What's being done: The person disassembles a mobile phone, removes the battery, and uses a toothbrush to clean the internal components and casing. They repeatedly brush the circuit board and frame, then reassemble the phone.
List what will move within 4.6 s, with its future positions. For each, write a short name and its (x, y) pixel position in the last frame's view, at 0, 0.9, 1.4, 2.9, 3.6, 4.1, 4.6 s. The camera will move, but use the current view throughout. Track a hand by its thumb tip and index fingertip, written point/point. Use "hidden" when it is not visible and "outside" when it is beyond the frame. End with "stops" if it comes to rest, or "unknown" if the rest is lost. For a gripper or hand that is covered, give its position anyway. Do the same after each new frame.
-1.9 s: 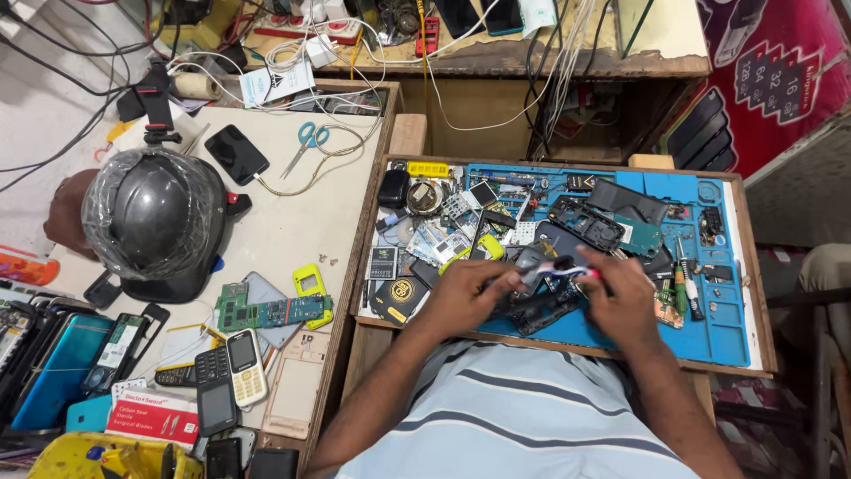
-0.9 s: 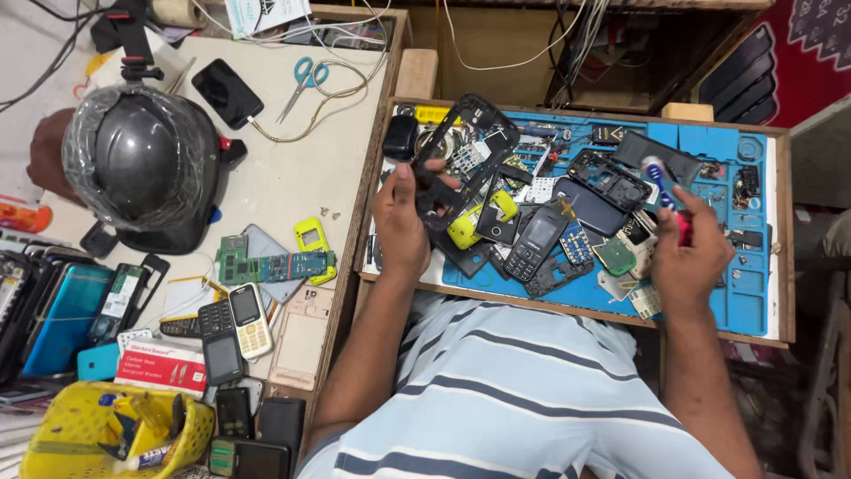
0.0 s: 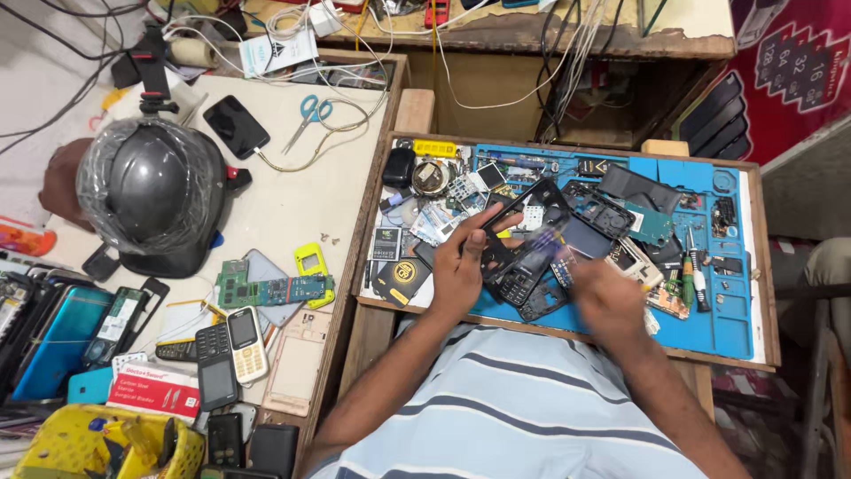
pink and blue toothbrush: (558, 247) (603, 242) (707, 232) (671, 255) (665, 254) (690, 252) (677, 242)
black open phone front frame: (524, 226) (410, 205) (428, 231) (420, 235) stops
black phone back housing: (598, 210) (598, 210) (598, 210) (599, 222) (601, 218) (627, 221) (641, 220)
left hand: (478, 232)/(497, 207) (386, 206)/(390, 195) (407, 220)/(399, 209) (601, 241)/(609, 227) (600, 244)/(615, 228) (617, 263)/(638, 252) (622, 274)/(637, 258)
right hand: (573, 274)/(569, 272) (604, 263)/(599, 240) (698, 230)/(708, 219) (653, 249)/(662, 239) (644, 246)/(652, 239) (671, 241)/(673, 240) (662, 241)/(670, 236)

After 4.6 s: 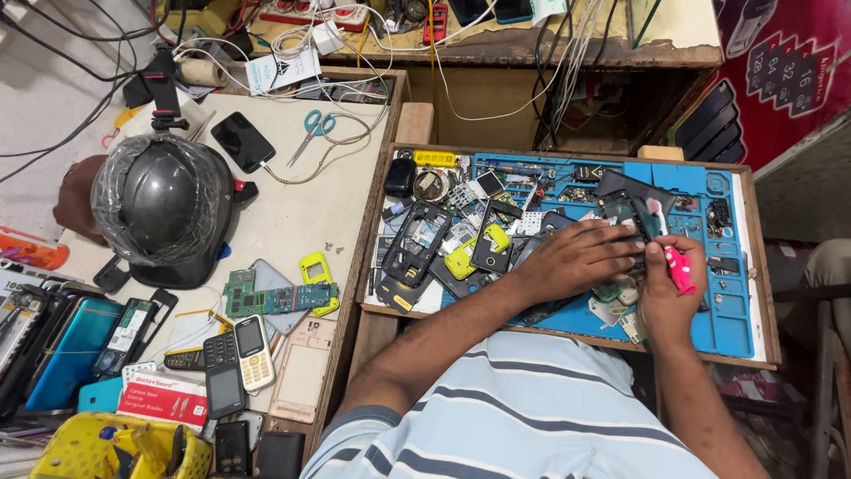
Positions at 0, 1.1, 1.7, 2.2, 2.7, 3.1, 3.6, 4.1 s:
pink and blue toothbrush: (669, 247) (666, 248) (620, 266) (613, 264) (611, 264) (611, 262) (611, 263) (628, 269)
black phone back housing: (633, 226) (625, 232) (579, 252) stops
left hand: (616, 280)/(630, 264) (621, 257)/(614, 192) (594, 234)/(626, 218) (584, 221)/(617, 219) (584, 217)/(615, 221) (571, 214)/(606, 235) (569, 213)/(609, 236) (553, 216)/(605, 235)
right hand: (654, 247)/(662, 242) (647, 250)/(646, 245) (603, 277)/(600, 268) (589, 273)/(592, 265) (588, 273)/(590, 263) (592, 270)/(590, 263) (591, 269)/(589, 261) (609, 273)/(606, 267)

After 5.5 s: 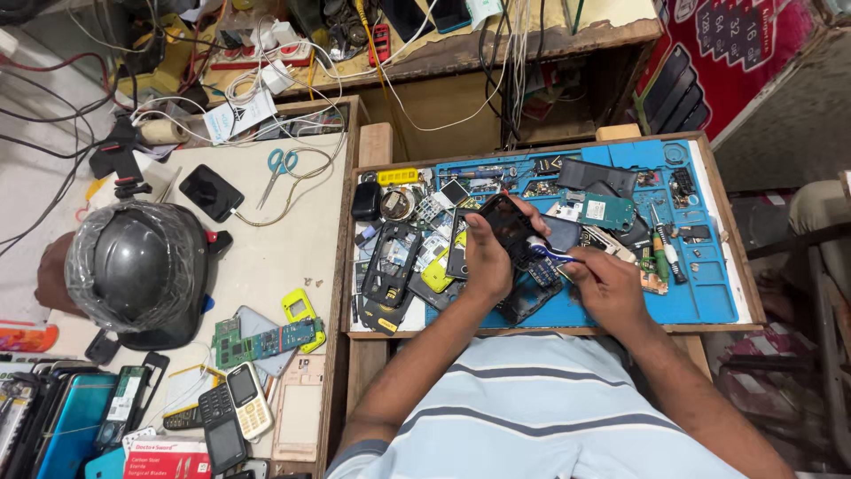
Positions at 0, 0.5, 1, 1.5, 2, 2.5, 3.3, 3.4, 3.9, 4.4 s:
pink and blue toothbrush: (566, 259) (556, 278) (550, 278) (539, 280) (551, 266) (547, 268) (561, 260) (545, 282) (554, 267) (558, 268)
black phone back housing: (512, 232) (523, 234) (512, 244) (503, 242) (509, 246) (509, 250) (517, 250) stops
left hand: (465, 218)/(526, 220) (471, 214)/(534, 219) (460, 229)/(519, 225) (458, 232)/(515, 227) (465, 236)/(519, 229) (467, 236)/(520, 232) (476, 239)/(528, 232) (478, 241)/(526, 231) stops
right hand: (563, 267)/(566, 257) (554, 280)/(559, 271) (550, 284)/(554, 277) (540, 280)/(547, 280) (548, 271)/(554, 265) (547, 272)/(555, 265) (557, 265)/(561, 263) (540, 279)/(548, 276) (553, 269)/(553, 260) (553, 269)/(555, 261)

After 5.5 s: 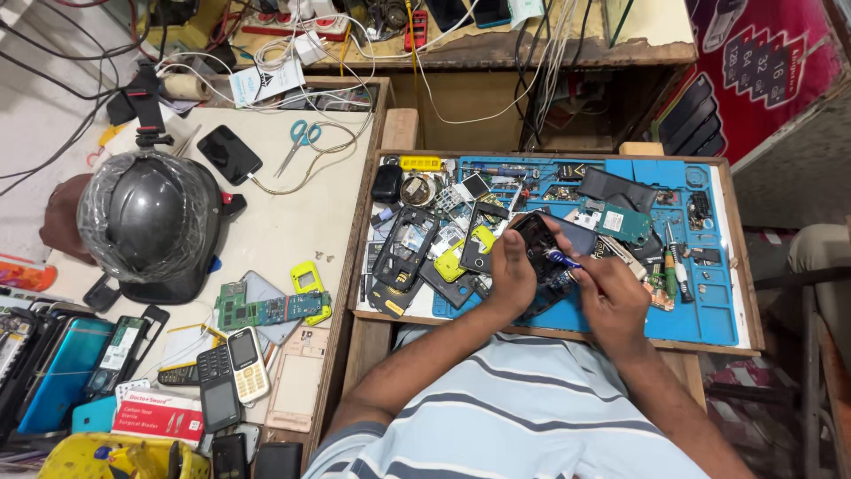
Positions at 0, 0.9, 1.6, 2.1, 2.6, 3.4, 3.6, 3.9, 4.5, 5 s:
pink and blue toothbrush: (577, 266) (586, 263) (560, 285) (581, 267) (564, 277) (582, 261) (591, 264) (615, 259) (601, 258) (597, 260)
black phone back housing: (540, 246) (552, 239) (530, 246) (526, 241) (526, 240) (517, 240) (539, 252) (561, 272) stops
left hand: (506, 236)/(552, 232) (553, 222)/(567, 223) (529, 217)/(546, 228) (524, 215)/(540, 224) (525, 219)/(535, 226) (475, 214)/(525, 222) (509, 215)/(552, 236) (557, 237)/(572, 262) (555, 235)/(586, 238) (557, 238)/(589, 241)
right hand: (575, 270)/(579, 261) (586, 266)/(590, 260) (560, 285)/(569, 281) (573, 273)/(580, 265) (567, 279)/(569, 276) (580, 265)/(587, 255) (581, 266)/(589, 255) (603, 258)/(624, 237) (601, 259)/(608, 252) (597, 260)/(603, 253)

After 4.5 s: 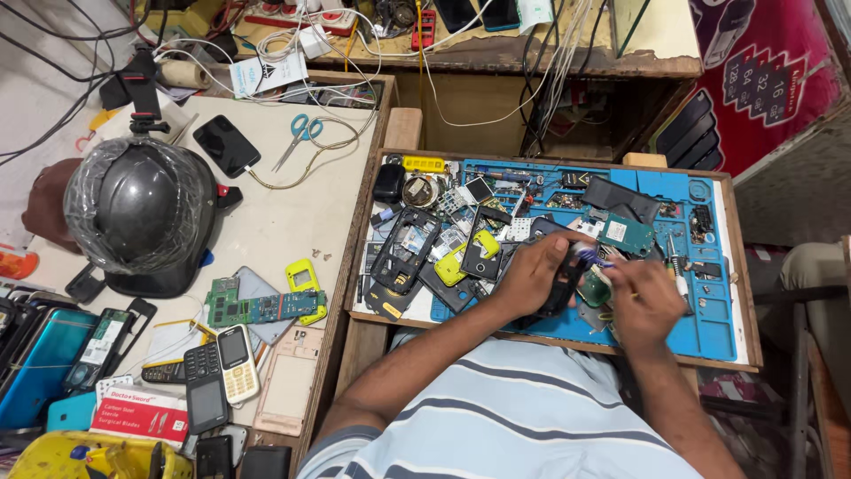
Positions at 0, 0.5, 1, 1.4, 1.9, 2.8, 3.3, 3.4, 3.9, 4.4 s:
pink and blue toothbrush: (605, 265) (601, 266) (630, 255) (628, 258) (608, 270) (614, 260) (658, 251) (618, 268) (623, 257) (625, 261)
black phone back housing: (564, 278) (568, 280) (565, 273) (565, 275) (572, 276) (569, 274) (554, 258) (566, 275) (568, 274) (447, 184)
left hand: (561, 240)/(591, 243) (563, 242)/(595, 247) (557, 236)/(589, 240) (559, 239)/(591, 239) (570, 247)/(595, 242) (564, 245)/(590, 240) (541, 245)/(567, 224) (562, 252)/(579, 237) (560, 265)/(587, 243) (395, 175)/(442, 129)
right hand: (606, 266)/(613, 258) (601, 267)/(608, 259) (623, 258)/(629, 251) (621, 259)/(629, 253) (605, 268)/(612, 263) (613, 263)/(615, 257) (648, 252)/(653, 248) (620, 270)/(622, 275) (627, 261)/(626, 260) (617, 261)/(622, 250)

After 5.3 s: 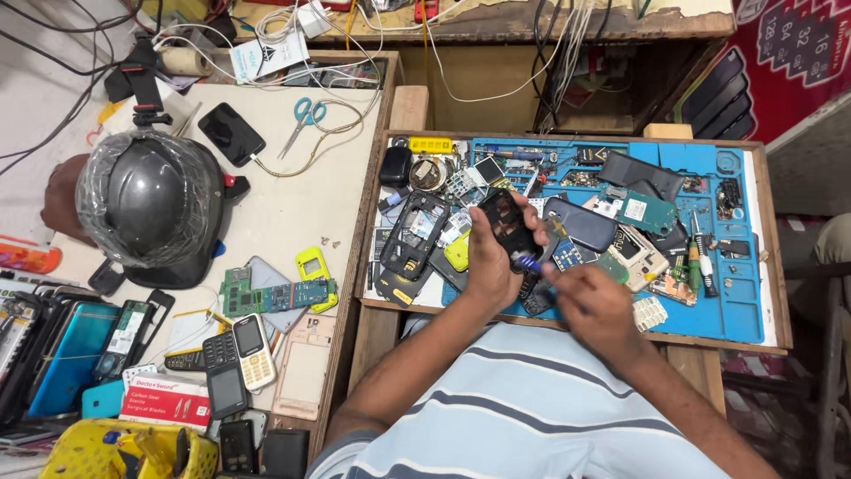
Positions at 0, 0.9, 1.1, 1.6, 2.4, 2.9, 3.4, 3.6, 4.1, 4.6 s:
pink and blue toothbrush: (548, 273) (546, 272) (556, 264) (544, 274) (544, 276) (569, 265) (543, 278) (563, 260) (568, 260) (588, 241)
left hand: (467, 210)/(522, 207) (463, 209)/(523, 204) (468, 208)/(526, 203) (470, 202)/(525, 198) (455, 204)/(512, 208) (461, 209)/(517, 213) (461, 209)/(518, 215) (455, 209)/(516, 215) (454, 206)/(510, 210) (451, 202)/(507, 208)
right hand: (558, 292)/(543, 268) (564, 287)/(554, 269) (562, 290)/(564, 290) (554, 297)/(543, 274) (558, 299)/(543, 273) (571, 283)/(562, 257) (557, 296)/(545, 274) (570, 282)/(562, 263) (569, 278)/(565, 262) (591, 260)/(594, 261)

